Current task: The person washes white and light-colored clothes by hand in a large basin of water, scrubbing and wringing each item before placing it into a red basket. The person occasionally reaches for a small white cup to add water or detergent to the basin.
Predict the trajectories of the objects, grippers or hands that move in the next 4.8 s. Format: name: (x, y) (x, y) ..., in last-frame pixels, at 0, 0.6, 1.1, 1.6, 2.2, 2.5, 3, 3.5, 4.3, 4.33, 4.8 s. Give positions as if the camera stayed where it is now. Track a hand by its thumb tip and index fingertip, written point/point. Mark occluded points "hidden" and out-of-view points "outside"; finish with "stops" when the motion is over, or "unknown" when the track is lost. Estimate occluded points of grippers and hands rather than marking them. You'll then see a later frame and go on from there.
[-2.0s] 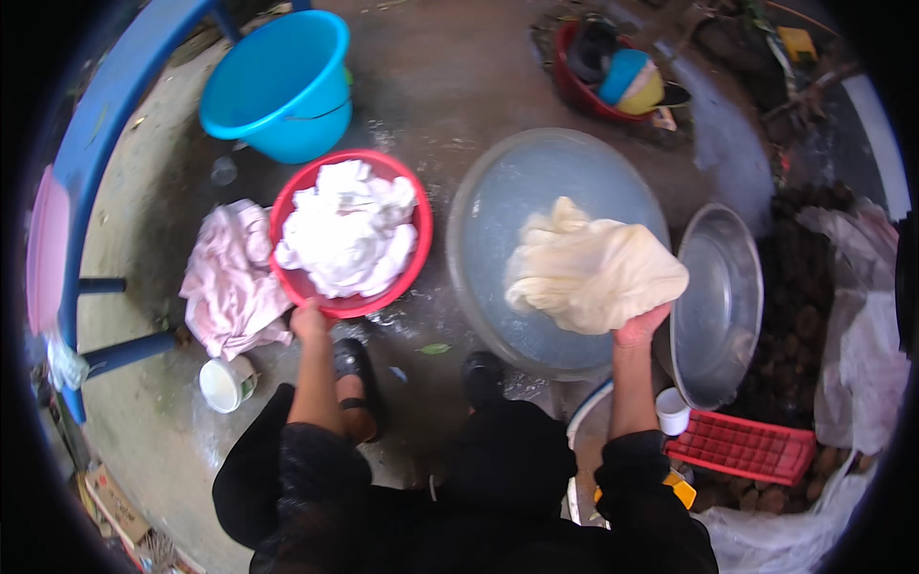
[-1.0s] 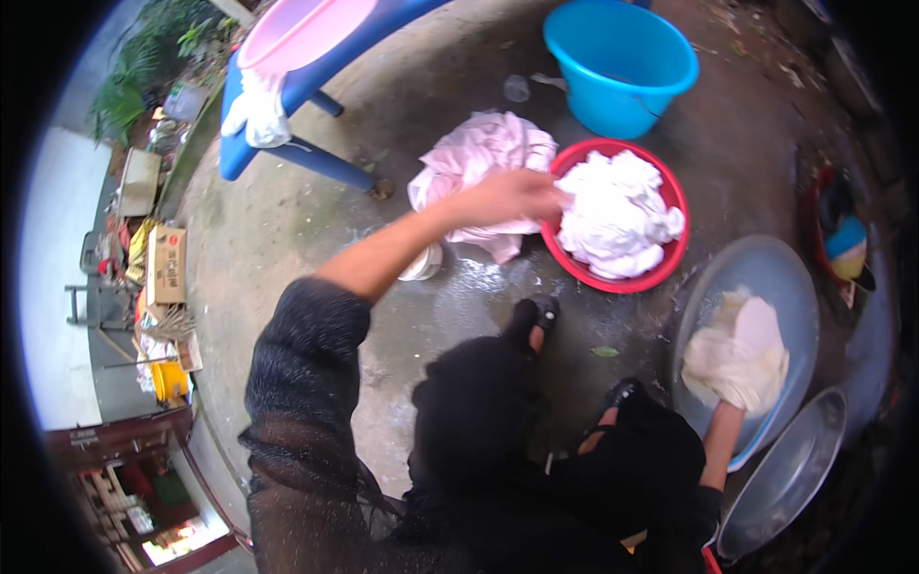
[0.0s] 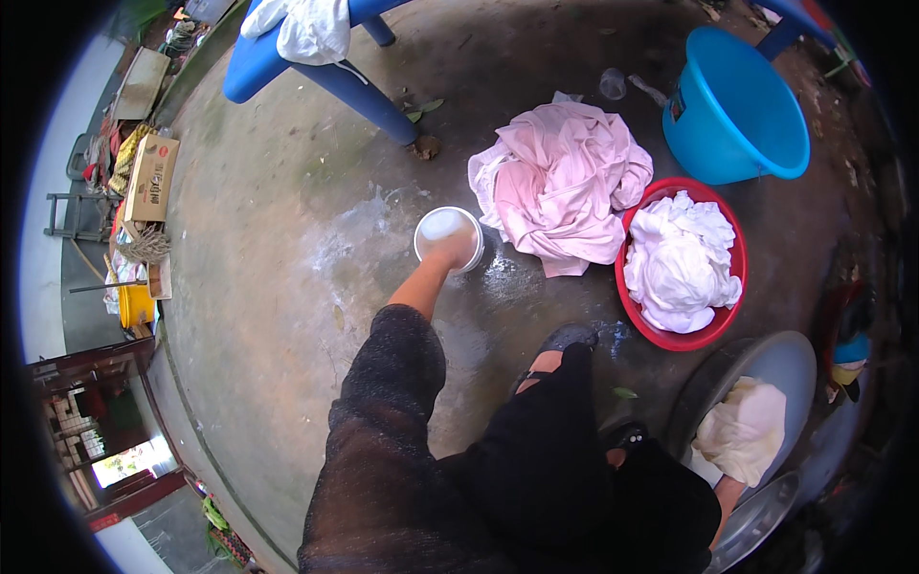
cream-colored garment: hidden hidden (756, 452) (743, 446) (745, 449) (750, 449) (742, 444) (744, 443) (747, 445) (748, 444) (736, 434)
small white soap bar: (470, 227) (465, 207) hidden hidden hidden hidden hidden hidden hidden hidden (576, 247)
left hand: (473, 245)/(470, 240) (487, 224)/(498, 194) (760, 460)/(764, 440) (762, 430)/(758, 418) (756, 438)/(757, 427) (741, 450)/(743, 441) (749, 436)/(751, 423) (752, 436)/(753, 421) (748, 429)/(748, 416) (746, 429)/(747, 415) (594, 244)/(581, 229)

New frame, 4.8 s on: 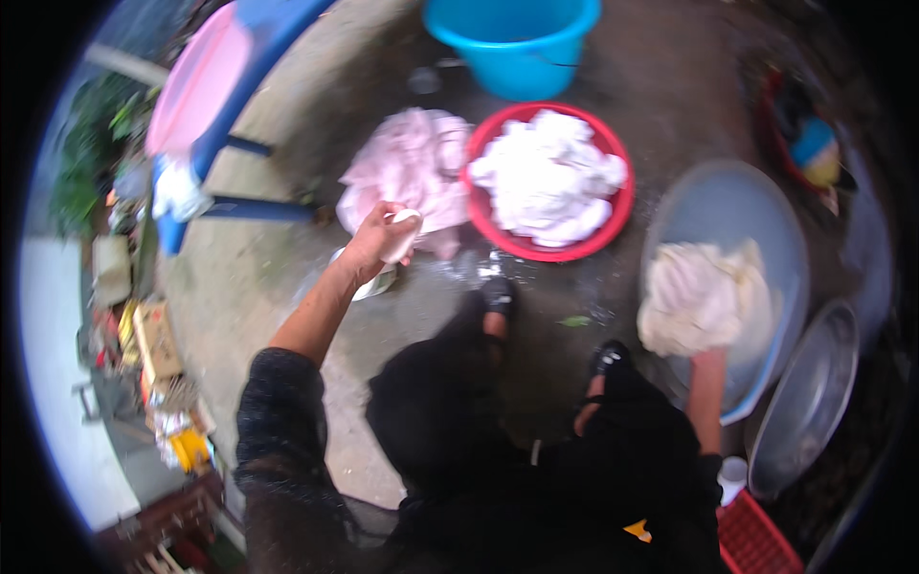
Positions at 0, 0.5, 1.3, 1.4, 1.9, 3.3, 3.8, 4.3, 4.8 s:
cream-colored garment: (701, 298) (712, 302) (725, 312) (720, 310) (743, 294) (746, 304) (751, 275) (746, 279) (732, 291)
left hand: (414, 221)/(405, 216) (368, 249)/(359, 240) (691, 276)/(683, 275) (709, 275)/(705, 273) (724, 326)/(716, 319) (745, 288)/(737, 289) (753, 278)/(751, 275) (741, 289)/(727, 292) (713, 257)/(711, 248)
right hand: (741, 300)/(724, 280) (732, 308)/(715, 286) (761, 333)/(744, 304) (755, 329)/(743, 301) (752, 291)/(735, 296) (755, 308)/(743, 287) (767, 312)/(753, 295) (749, 300)/(735, 281) (762, 309)/(746, 291)

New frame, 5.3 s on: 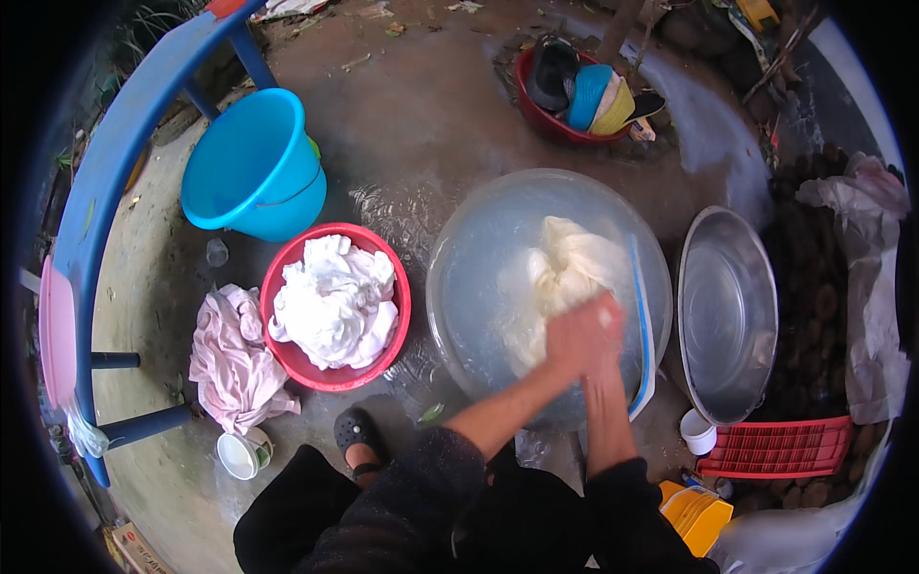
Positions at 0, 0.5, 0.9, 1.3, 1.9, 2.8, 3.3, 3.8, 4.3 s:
cream-colored garment: (566, 277) (593, 291) (566, 302) (580, 308) (569, 297) (557, 263) (549, 257) (574, 303) (594, 302)
left hand: (604, 295)/(588, 298) (619, 317)/(600, 310) (586, 282)/(571, 280) (569, 315)/(571, 306) (559, 262)/(555, 253) (589, 316)/(580, 301) (618, 303)/(599, 303) (577, 262)/(573, 272) (599, 272)/(592, 279)
right hand: (614, 294)/(588, 286) (614, 285)/(589, 278) (600, 300)/(575, 291) (621, 303)/(610, 300) (622, 295)/(590, 290) (598, 289)/(572, 290) (609, 297)/(588, 289) (624, 302)/(601, 302) (645, 317)/(644, 299)

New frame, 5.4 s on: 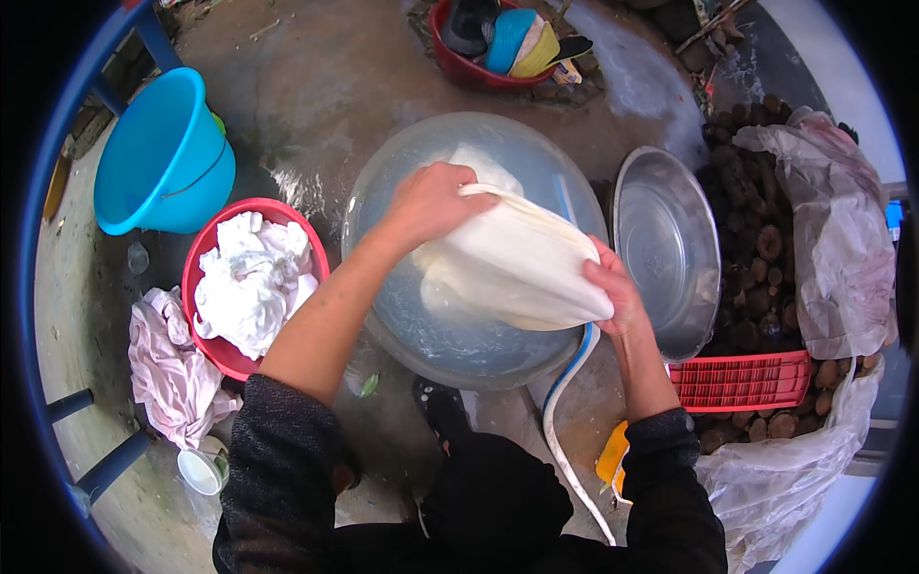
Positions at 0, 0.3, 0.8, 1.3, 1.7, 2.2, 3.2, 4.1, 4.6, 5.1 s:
cream-colored garment: (510, 255) (470, 221) (488, 241) (479, 256) (495, 260) (474, 252) (461, 235) (490, 251) (460, 222) (467, 232)
left hand: (488, 202)/(464, 198) (468, 255)/(452, 238) (556, 267)/(538, 258) (488, 218)/(477, 230) (493, 243)/(493, 253) (468, 251)/(453, 236) (531, 262)/(515, 262) (464, 188)/(465, 197) (500, 244)/(488, 255) (478, 259)/(466, 248)
right hand: (581, 257)/(564, 238) (498, 267)/(498, 260) (552, 237)/(535, 232) (526, 257)/(505, 256) (580, 250)/(560, 249) (533, 268)/(537, 258) (527, 240)/(494, 241) (563, 247)/(557, 247) (501, 258)/(477, 256) (496, 275)/(497, 272)

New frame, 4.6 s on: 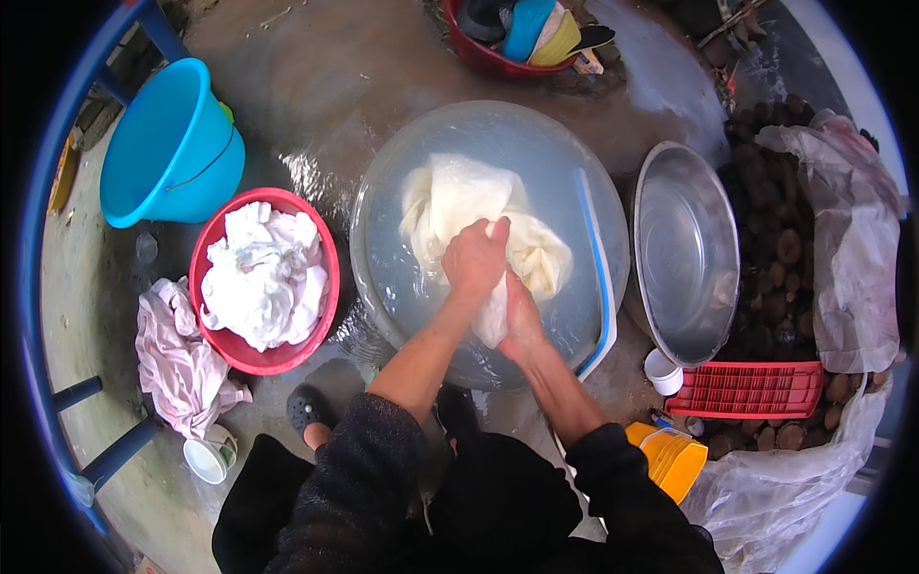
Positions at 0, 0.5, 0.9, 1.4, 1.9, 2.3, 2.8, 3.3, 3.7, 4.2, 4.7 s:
cream-colored garment: (480, 218) (487, 229) (454, 230) (570, 266) (574, 263) (663, 279) (708, 297) (592, 230) (556, 243) (579, 277) (553, 284)
left hand: (520, 242)/(507, 253) (497, 257)/(485, 245) (532, 230)/(511, 238) (540, 194)/(518, 177) (506, 166)/(483, 132) (517, 275)/(481, 157) (586, 189)/(583, 174) (677, 226)/(705, 186) (471, 207)/(518, 210) (558, 183)/(583, 180) (550, 211)/(564, 213)
right hand: (520, 258)/(495, 254) (515, 274)/(516, 270) (542, 237)/(517, 235) (714, 225)/(703, 253) (697, 234)/(701, 213) (784, 158)/(755, 120) (861, 302)/(857, 274) (538, 240)/(548, 202) (641, 229)/(611, 196) (593, 329)/(562, 306) (601, 272)/(558, 247)

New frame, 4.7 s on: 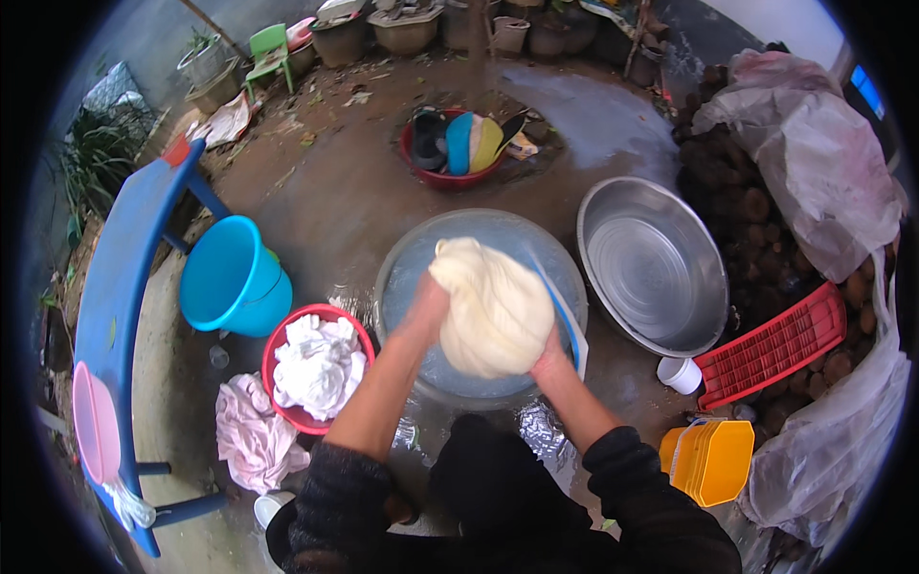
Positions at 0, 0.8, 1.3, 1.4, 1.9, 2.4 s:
cream-colored garment: (491, 309) (540, 311) (508, 254) (514, 245) (498, 256) (401, 305)
left hand: (462, 262)/(480, 263) (529, 275)/(524, 261) (457, 214)/(480, 214) (460, 207)/(480, 205) (444, 217)/(474, 212) (356, 284)/(368, 274)
right hand: (527, 292)/(493, 286) (540, 294)/(517, 294) (528, 228)/(508, 224) (538, 217)/(511, 214) (509, 237)/(498, 214) (401, 279)/(395, 250)

